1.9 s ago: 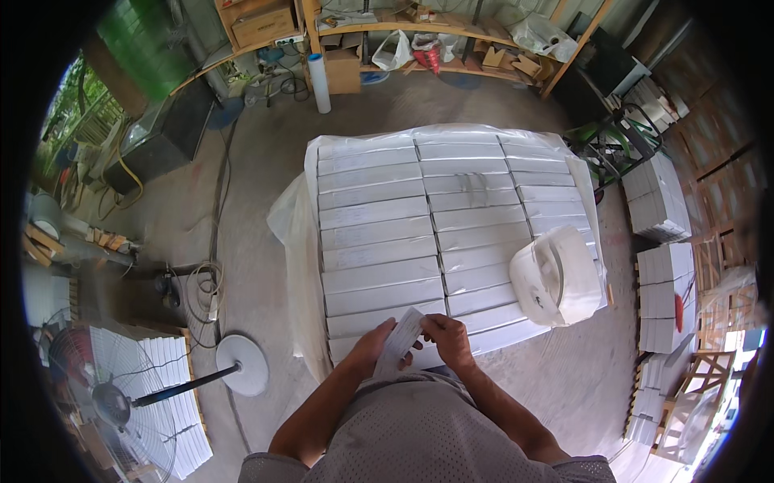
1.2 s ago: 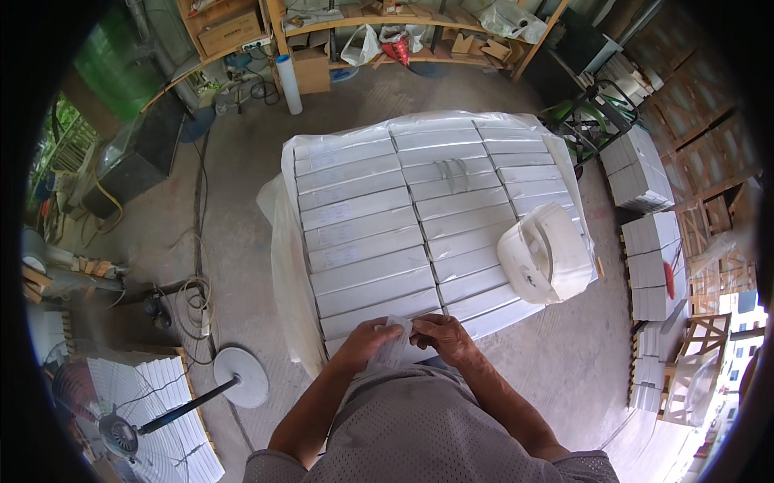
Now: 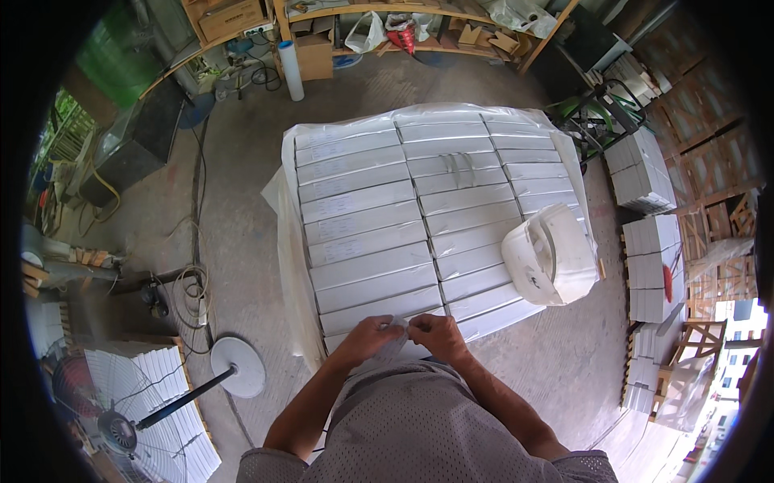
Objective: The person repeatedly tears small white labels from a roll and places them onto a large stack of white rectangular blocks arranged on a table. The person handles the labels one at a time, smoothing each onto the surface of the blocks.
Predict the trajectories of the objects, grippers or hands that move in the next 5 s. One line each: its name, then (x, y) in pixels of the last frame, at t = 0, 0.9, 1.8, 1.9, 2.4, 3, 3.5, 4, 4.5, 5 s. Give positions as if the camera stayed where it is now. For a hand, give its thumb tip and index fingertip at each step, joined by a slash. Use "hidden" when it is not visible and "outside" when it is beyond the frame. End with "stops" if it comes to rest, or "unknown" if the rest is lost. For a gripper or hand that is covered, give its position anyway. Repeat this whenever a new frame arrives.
white printed label: (393, 339) (396, 338) (466, 295) (478, 287) (457, 307) (433, 290) (395, 302) (352, 277) stops
white backing paper: hidden hidden (462, 289) (491, 278) (539, 242) hidden hidden hidden hidden hidden
left hand: (401, 329)/(401, 333) (403, 326)/(402, 329) (454, 299)/(448, 297) (480, 286)/(475, 284) (543, 249)/(536, 242) (425, 290)/(425, 301) (383, 306)/(379, 309) (336, 279)/(332, 282) (338, 276)/(328, 277) (344, 291)/(340, 277)
right hand: (411, 330)/(411, 327) (414, 325)/(417, 320) (471, 296)/(466, 295) (488, 295)/(480, 296) (470, 308)/(465, 311) (448, 289)/(454, 287) (410, 293)/(414, 295) (372, 277)/(370, 281) stops

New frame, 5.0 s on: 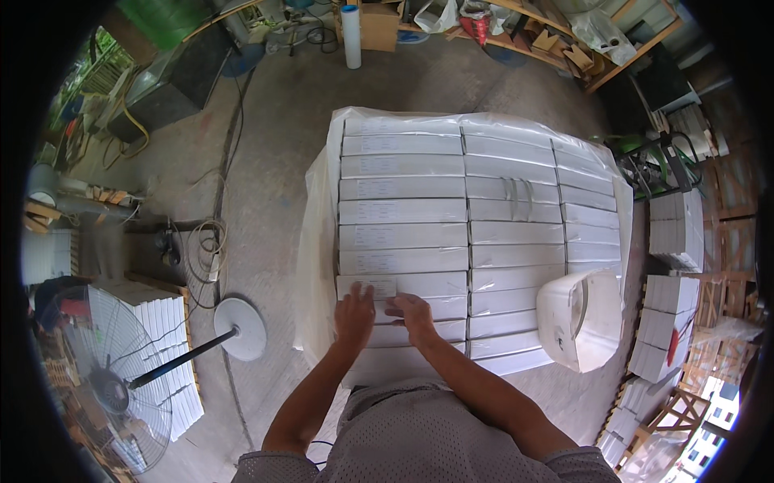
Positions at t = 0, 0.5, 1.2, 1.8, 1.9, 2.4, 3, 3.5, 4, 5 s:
white printed label: hidden hidden (392, 358) (403, 367) (404, 367) (416, 360) stops
left hand: (369, 302)/(367, 288) (364, 312)/(364, 294) (390, 320)/(420, 342) (406, 339)/(431, 365) (408, 340)/(432, 366) (407, 340)/(417, 349) (421, 358)/(427, 360) (419, 358)/(423, 358) (418, 358)/(419, 356) (420, 353)/(422, 352)
right hand: (398, 297)/(393, 296) (396, 306)/(391, 291) (405, 353)/(403, 332) (423, 359)/(424, 352) (427, 358)/(427, 353) (444, 353)/(439, 351) (441, 357)/(430, 359) (434, 358)/(429, 357) (436, 359)/(429, 361) (438, 357)/(439, 350)

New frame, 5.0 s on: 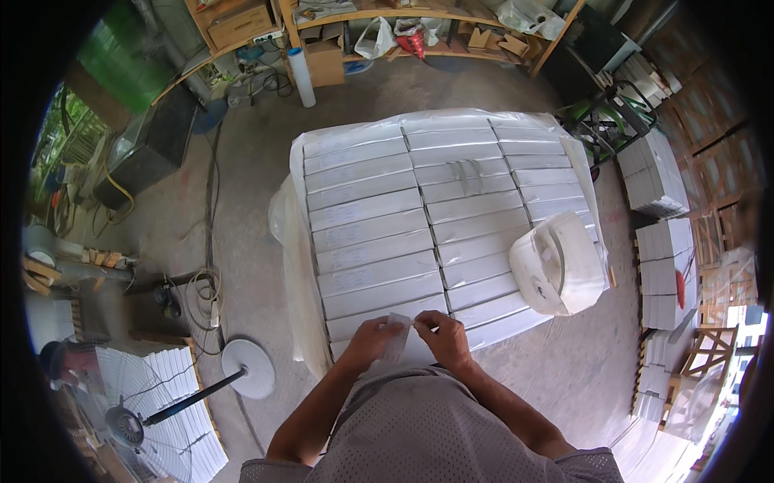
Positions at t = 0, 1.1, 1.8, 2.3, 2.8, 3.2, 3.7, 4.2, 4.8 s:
white printed label: (395, 337) (447, 314) (511, 306) (509, 302) (456, 303) (381, 309) (362, 304) (363, 303) (355, 301)
white backing paper: hidden hidden (552, 281) (545, 248) hidden hidden hidden hidden hidden
left hand: (400, 323)/(404, 326) (437, 308)/(444, 310) (541, 278)/(536, 275) (537, 262)/(531, 258) (441, 314)/(438, 320) (368, 316)/(365, 320) (349, 305)/(343, 305) (350, 305)/(342, 306) (352, 320)/(351, 308)
right hand: (418, 325)/(419, 319) (451, 307)/(449, 305) (503, 306)/(495, 310) (502, 300)/(501, 302) (462, 299)/(467, 296) (404, 310)/(403, 313) (383, 304)/(384, 308) (382, 304)/(387, 310) (370, 312)/(365, 302)

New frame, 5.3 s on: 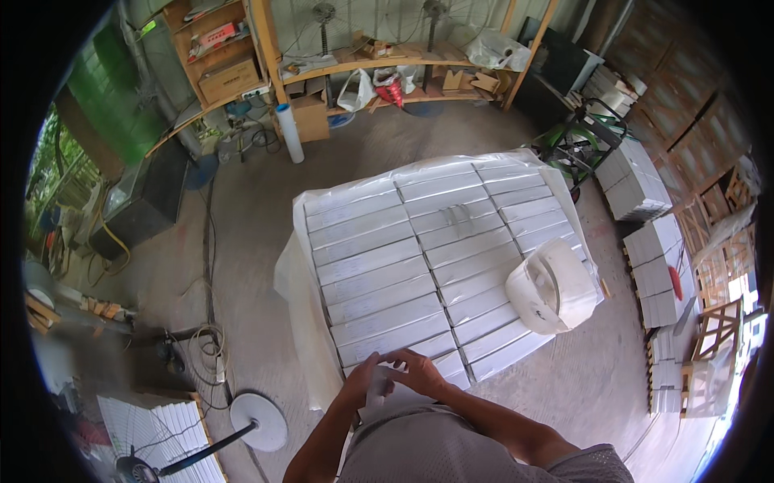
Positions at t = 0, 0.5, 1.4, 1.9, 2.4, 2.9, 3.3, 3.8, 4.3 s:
white printed label: (381, 378) (393, 388) (411, 375) (408, 388) (405, 389) (406, 390) (409, 389) (409, 379) (427, 370)
stack of white labels: (375, 394) (387, 402) (396, 403) (393, 407) (392, 407) hidden hidden hidden hidden
left hand: (375, 353)/(393, 361) (389, 356)/(420, 373) (395, 362)/(421, 374) (411, 372)/(415, 374) (410, 372)/(413, 378) (409, 373)/(409, 379) (414, 375)/(409, 376) (412, 370)/(408, 372) (421, 356)/(424, 364)
right hand: (391, 373)/(389, 358) (405, 380)/(406, 371) (431, 361)/(429, 358) (431, 368)/(421, 373) (427, 371)/(421, 377) (422, 377)/(422, 377) (424, 377)/(425, 373) (422, 373)/(424, 367) (434, 359)/(432, 357)

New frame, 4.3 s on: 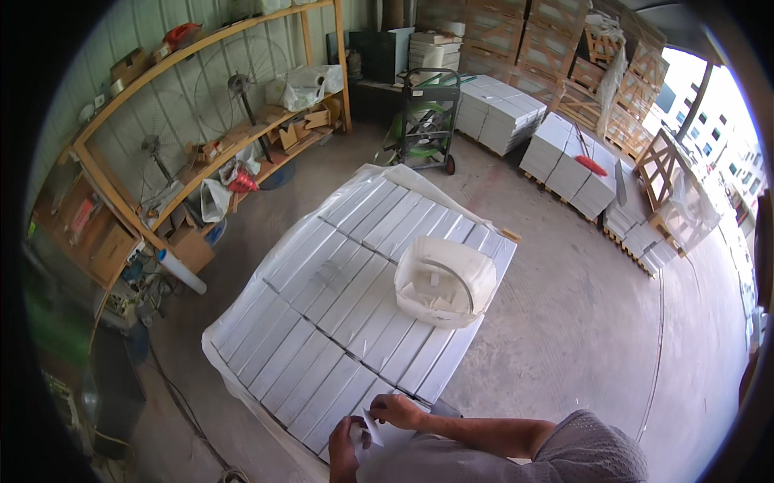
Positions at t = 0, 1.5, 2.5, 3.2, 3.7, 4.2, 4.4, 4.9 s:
white printed label: (371, 425) (406, 358) (353, 444) (361, 451) (363, 451) (361, 452) (361, 454) hidden
left hand: (355, 420)/(365, 422) (392, 347)/(385, 356) (341, 445)/(340, 446) (340, 444)/(336, 445) (345, 447)/(330, 454) (341, 448)/(327, 457) (334, 453)/(324, 458) (342, 433)/(369, 432)
right hand: (371, 413)/(372, 411) (413, 353)/(416, 350) (364, 430)/(366, 426) (366, 437)/(366, 431) (368, 429)/(364, 420) (374, 437)/(362, 431) (376, 433)/(366, 425) (368, 443)/(365, 430)

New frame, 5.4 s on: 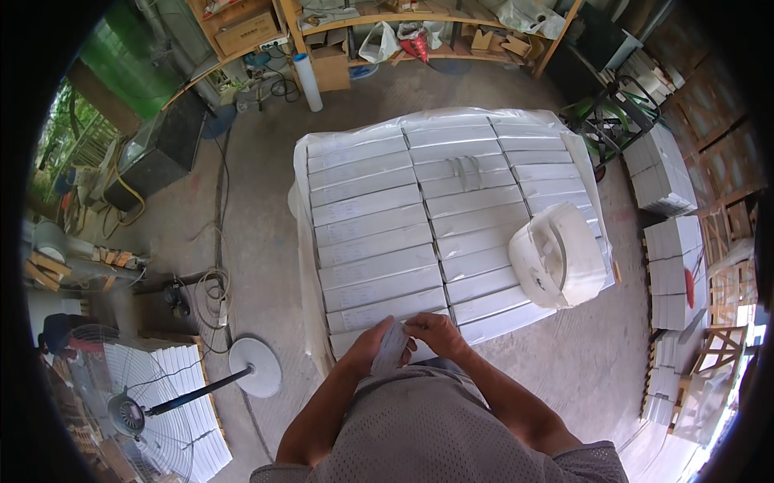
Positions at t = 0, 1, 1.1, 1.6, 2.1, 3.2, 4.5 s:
white printed label: (391, 344) (401, 342) (400, 341) (396, 344) (397, 343) (410, 330) (451, 332)
left hand: (386, 315)/(411, 338) (404, 330)/(408, 327) (405, 328)/(408, 327) (402, 330)/(408, 327) (403, 331)/(406, 332) (412, 322)/(414, 319) (436, 315)/(434, 311)
right hand: (408, 328)/(409, 325) (416, 326)/(416, 325) (418, 323)/(415, 325) (419, 325)/(414, 331) (416, 332)/(415, 333) (420, 321)/(425, 317) (452, 305)/(445, 309)

